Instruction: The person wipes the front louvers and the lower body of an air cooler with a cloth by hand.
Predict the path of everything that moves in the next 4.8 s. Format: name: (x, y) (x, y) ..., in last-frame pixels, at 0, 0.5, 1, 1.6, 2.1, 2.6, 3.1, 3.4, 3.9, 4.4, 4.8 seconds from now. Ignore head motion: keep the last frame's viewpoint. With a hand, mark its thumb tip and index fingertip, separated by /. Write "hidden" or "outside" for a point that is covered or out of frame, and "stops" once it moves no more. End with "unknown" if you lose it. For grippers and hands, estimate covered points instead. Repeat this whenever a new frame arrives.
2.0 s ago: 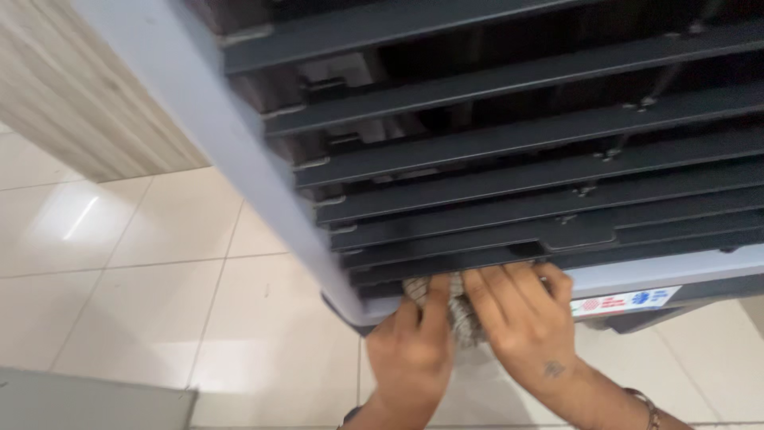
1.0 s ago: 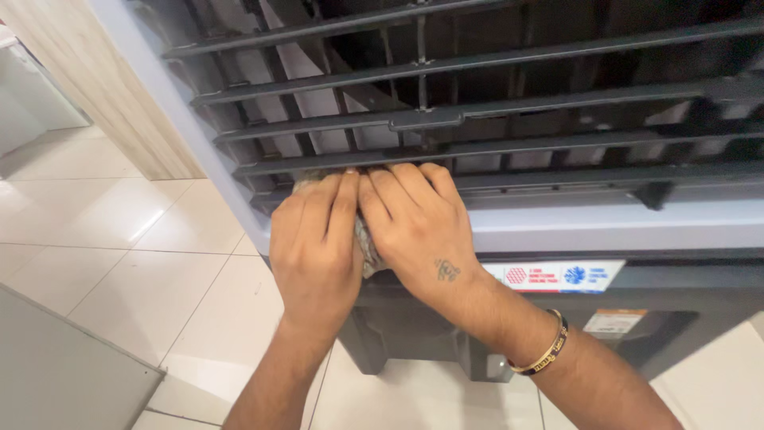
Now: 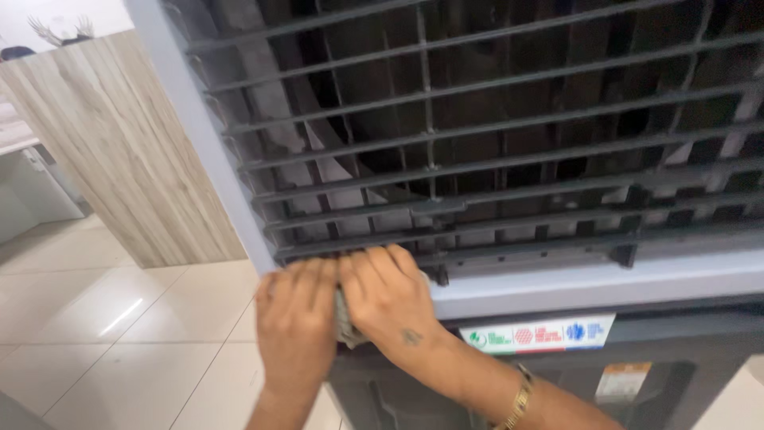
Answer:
beige checked cloth: (345, 308) (390, 303) (333, 279) (518, 242) (435, 247) (550, 234) (549, 258) (530, 259) (631, 256) (668, 220) (729, 221)
left hand: (335, 291)/(331, 259) (373, 276)/(369, 249) (321, 293)/(321, 270) (522, 277)/(527, 241) (438, 270)/(437, 231) (542, 262)/(549, 222) (554, 272)/(559, 233) (527, 280)/(530, 241) (626, 320)/(654, 299) (639, 267)/(659, 231) (738, 245)/(742, 209)
right hand: (353, 286)/(343, 258) (392, 284)/(382, 246) (350, 304)/(342, 278) (528, 272)/(527, 241) (440, 276)/(439, 236) (551, 260)/(555, 222) (562, 273)/(559, 237) (535, 287)/(539, 243) (602, 293)/(627, 276) (665, 257)/(666, 234) (744, 237)/(751, 214)

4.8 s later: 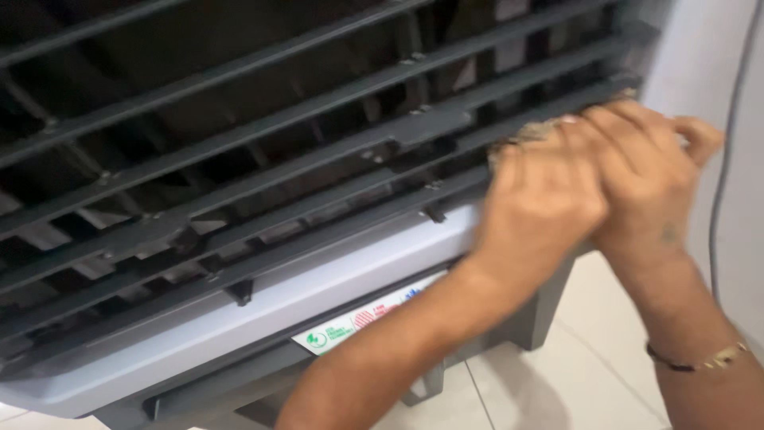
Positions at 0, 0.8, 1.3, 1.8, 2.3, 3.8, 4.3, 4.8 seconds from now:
beige checked cloth: (549, 137) (535, 148) (599, 105) (498, 111) (523, 97) (385, 156) (286, 109) (332, 161)
left hand: (562, 162)/(556, 122) (582, 158)/(569, 121) (616, 188)/(633, 141) (494, 173)/(495, 119) (549, 121)/(542, 82) (369, 182)/(365, 148) (349, 150)/(342, 130) (323, 129)/(323, 119)
right hand: (566, 151)/(566, 124) (584, 137)/(582, 120) (567, 145)/(592, 120) (515, 144)/(514, 121) (570, 114)/(565, 94) (402, 171)/(394, 126) (282, 138)/(284, 125) (339, 153)/(334, 126)

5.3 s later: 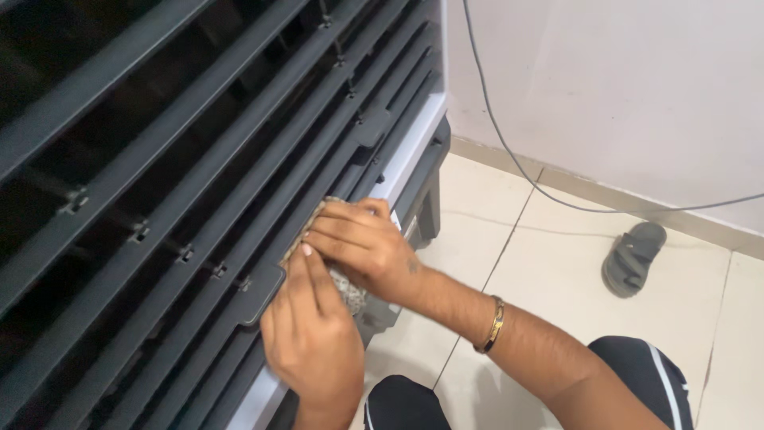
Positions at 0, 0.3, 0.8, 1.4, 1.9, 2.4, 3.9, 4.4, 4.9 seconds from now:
beige checked cloth: (325, 257) (375, 210) (370, 227) (313, 266) outside outside outside (206, 422) (209, 411)
left hand: (316, 269)/(305, 247) (358, 209)/(341, 177) (359, 227)/(337, 193) (342, 304)/(324, 268) outside outside outside outside outside
right hand: (320, 250)/(310, 234) (357, 187)/(350, 171) (359, 205)/(344, 184) (334, 264)/(322, 251) outside/(226, 417) outside (254, 386)/(242, 414) (257, 400)/(235, 401) outside

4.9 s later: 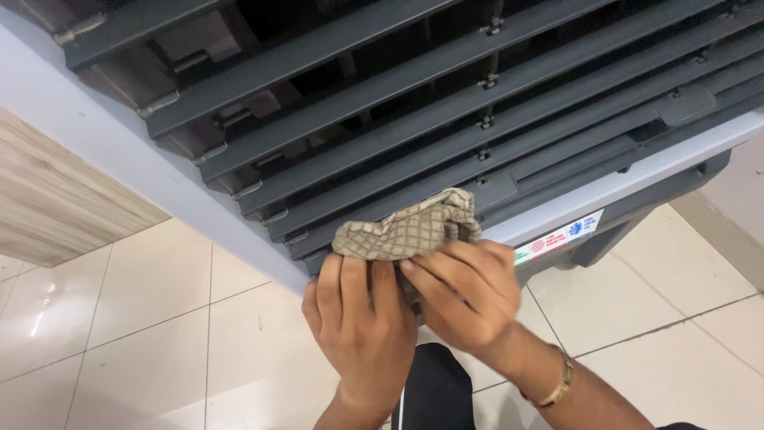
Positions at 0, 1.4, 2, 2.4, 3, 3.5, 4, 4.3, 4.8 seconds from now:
beige checked cloth: (406, 233) (399, 229) (410, 231) (445, 204) (387, 234) (482, 198) (477, 209) (526, 194) (586, 137)
left hand: (388, 278)/(381, 260) (386, 250)/(378, 223) (393, 245)/(389, 226) (429, 235)/(422, 210) (364, 271)/(361, 250) (470, 227)/(465, 201) (466, 237)/(471, 219) (520, 232)/(525, 211) (575, 143)/(581, 121)
right hand: (423, 274)/(414, 265) (418, 250)/(412, 207) (435, 244)/(420, 212) (461, 233)/(452, 203) (402, 266)/(389, 237) (499, 223)/(501, 198) (504, 217)/(502, 207) (548, 199)/(555, 192) (587, 135)/(601, 115)

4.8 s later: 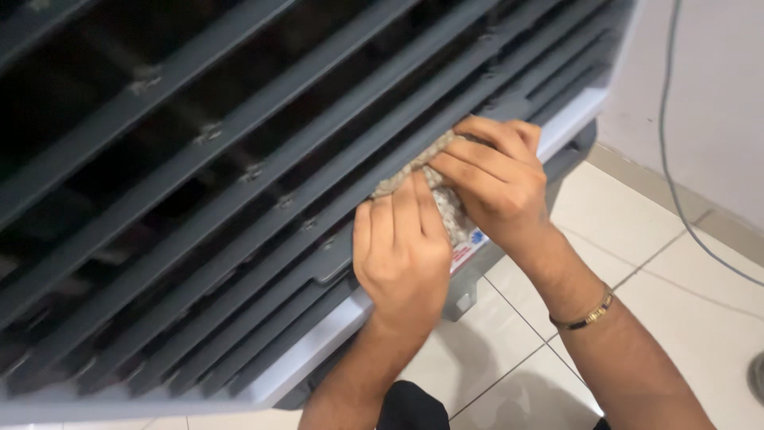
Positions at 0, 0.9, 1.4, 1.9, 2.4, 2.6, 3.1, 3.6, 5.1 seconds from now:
beige checked cloth: (430, 177) (496, 102) (567, 75) (581, 48) (553, 80) (570, 56) (546, 88) (418, 215) (396, 283)
left hand: (415, 188)/(414, 168) (491, 120)/(489, 102) (572, 122)/(584, 84) (590, 88)/(596, 47) (567, 131)/(562, 98) (581, 98)/(575, 69) (561, 136)/(555, 111) (479, 272)/(458, 244) (444, 302)/(406, 268)
right hand: (439, 169)/(439, 154) (505, 122)/(509, 101) (571, 97)/(590, 84) (592, 79)/(609, 42) (570, 117)/(577, 87) (589, 82)/(596, 50) (574, 110)/(580, 88) (433, 241)/(447, 226) (414, 291)/(409, 259)

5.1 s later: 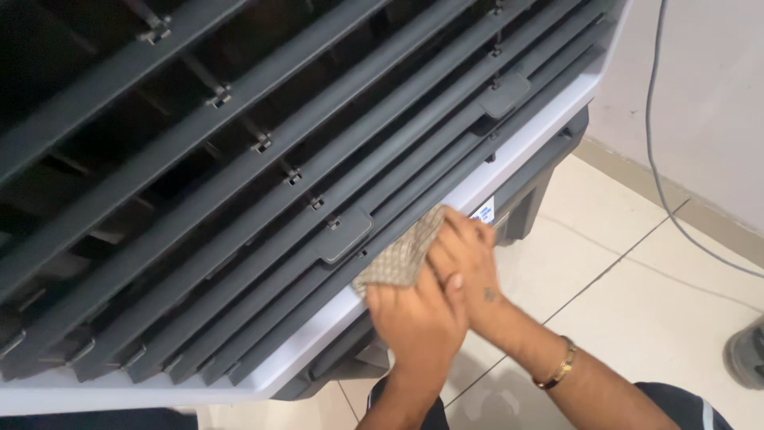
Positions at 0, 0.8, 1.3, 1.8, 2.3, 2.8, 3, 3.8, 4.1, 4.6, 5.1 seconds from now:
beige checked cloth: (403, 256) (419, 246) (499, 243) (406, 250) (345, 329) (359, 337) (434, 285) (469, 279) (538, 217) (527, 214) (518, 221)
left hand: (454, 270)/(414, 239) (520, 301)/(441, 245) (594, 364)/(522, 302) (493, 336)/(412, 272) (433, 372)/(364, 341) (415, 337)/(389, 341) (492, 329)/(440, 293) (519, 322)/(471, 297) (576, 280)/(532, 245) (581, 258)/(525, 235) (579, 264)/(532, 247)
right hand: (421, 264)/(415, 233) (436, 268)/(441, 241) (413, 255)/(420, 231) (417, 265)/(423, 250) (352, 360)/(360, 343) (364, 356)/(366, 346) (441, 285)/(450, 277) (472, 288)/(482, 285) (540, 224)/(549, 212) (513, 242)/(521, 222) (507, 254)/(516, 237)

